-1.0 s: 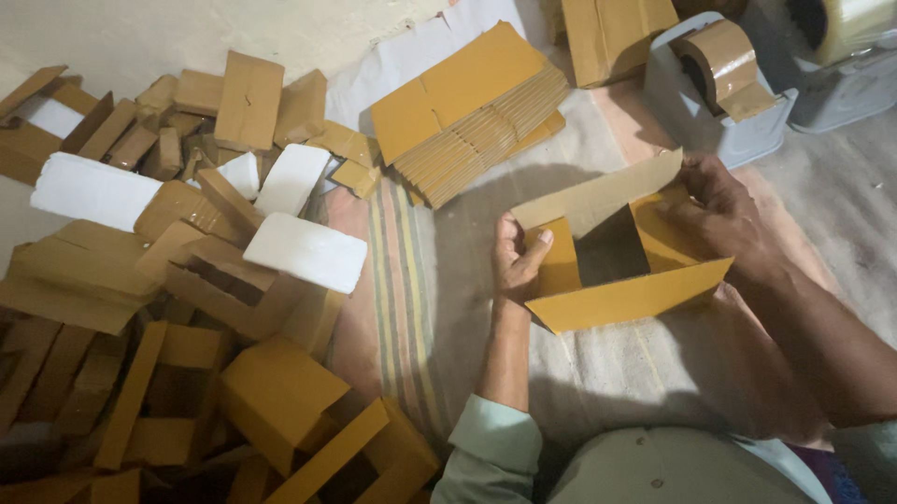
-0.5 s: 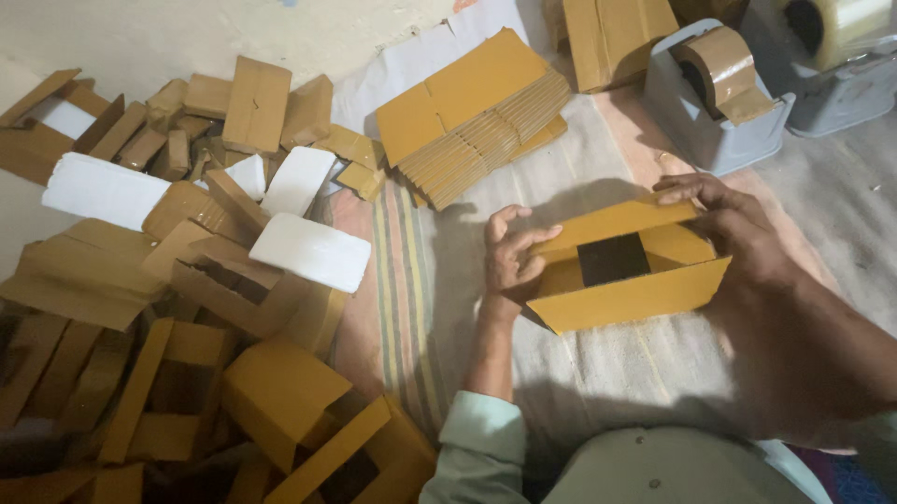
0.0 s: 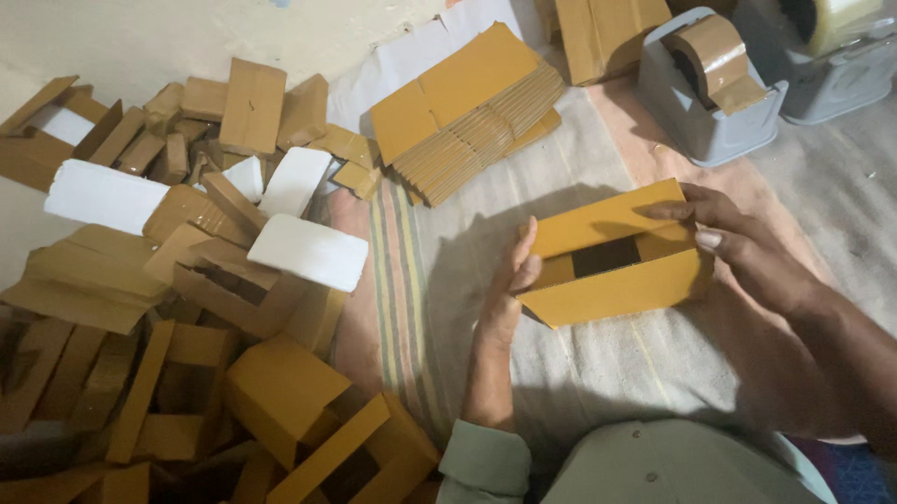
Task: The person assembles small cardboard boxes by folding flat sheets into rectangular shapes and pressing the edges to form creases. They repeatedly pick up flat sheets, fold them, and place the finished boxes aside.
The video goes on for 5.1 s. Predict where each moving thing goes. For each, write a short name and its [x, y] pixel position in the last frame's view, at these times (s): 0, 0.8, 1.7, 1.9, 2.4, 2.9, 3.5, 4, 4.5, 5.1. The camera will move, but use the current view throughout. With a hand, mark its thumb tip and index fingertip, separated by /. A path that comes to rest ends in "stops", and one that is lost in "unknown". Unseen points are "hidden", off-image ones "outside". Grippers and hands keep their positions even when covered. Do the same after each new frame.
left hand: [511, 264]/[530, 225] [545, 256]/[535, 221] [551, 259]/[528, 224] [583, 235]/[568, 203] [576, 221]/[561, 229] [613, 208]/[598, 217] [580, 206]/[572, 233] [572, 210]/[566, 228] [559, 216]/[552, 232] [558, 214]/[553, 219]
right hand: [694, 237]/[662, 210] [646, 242]/[666, 187] [606, 231]/[625, 177] [594, 236]/[606, 186] [603, 226]/[616, 187] [625, 217]/[643, 202] [630, 219]/[648, 204] [633, 214]/[650, 203] [600, 220]/[614, 219] [595, 252]/[619, 193]

